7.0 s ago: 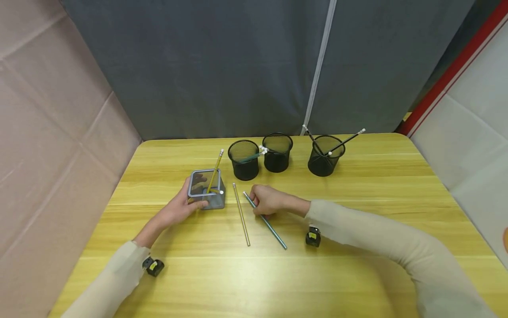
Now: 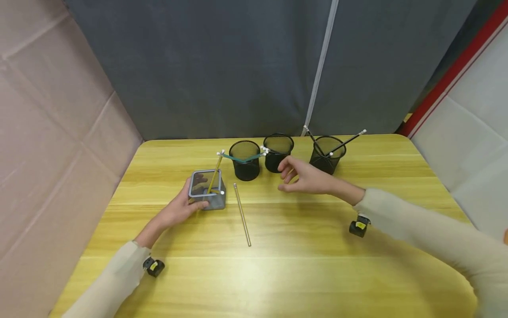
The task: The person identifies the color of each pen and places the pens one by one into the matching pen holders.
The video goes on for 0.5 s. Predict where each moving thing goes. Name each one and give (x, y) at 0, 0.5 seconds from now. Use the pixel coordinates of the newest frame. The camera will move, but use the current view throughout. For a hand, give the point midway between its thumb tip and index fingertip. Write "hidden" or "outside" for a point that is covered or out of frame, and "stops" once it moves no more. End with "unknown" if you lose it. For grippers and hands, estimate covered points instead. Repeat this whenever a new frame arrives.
right hand: (279, 181) (263, 190)

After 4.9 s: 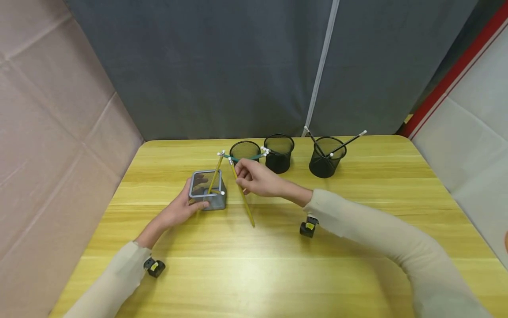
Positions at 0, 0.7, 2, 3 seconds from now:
yellow pencil: (242, 193) (236, 187) (218, 145) (215, 162)
right hand: (235, 180) (228, 171) (213, 133) (211, 148)

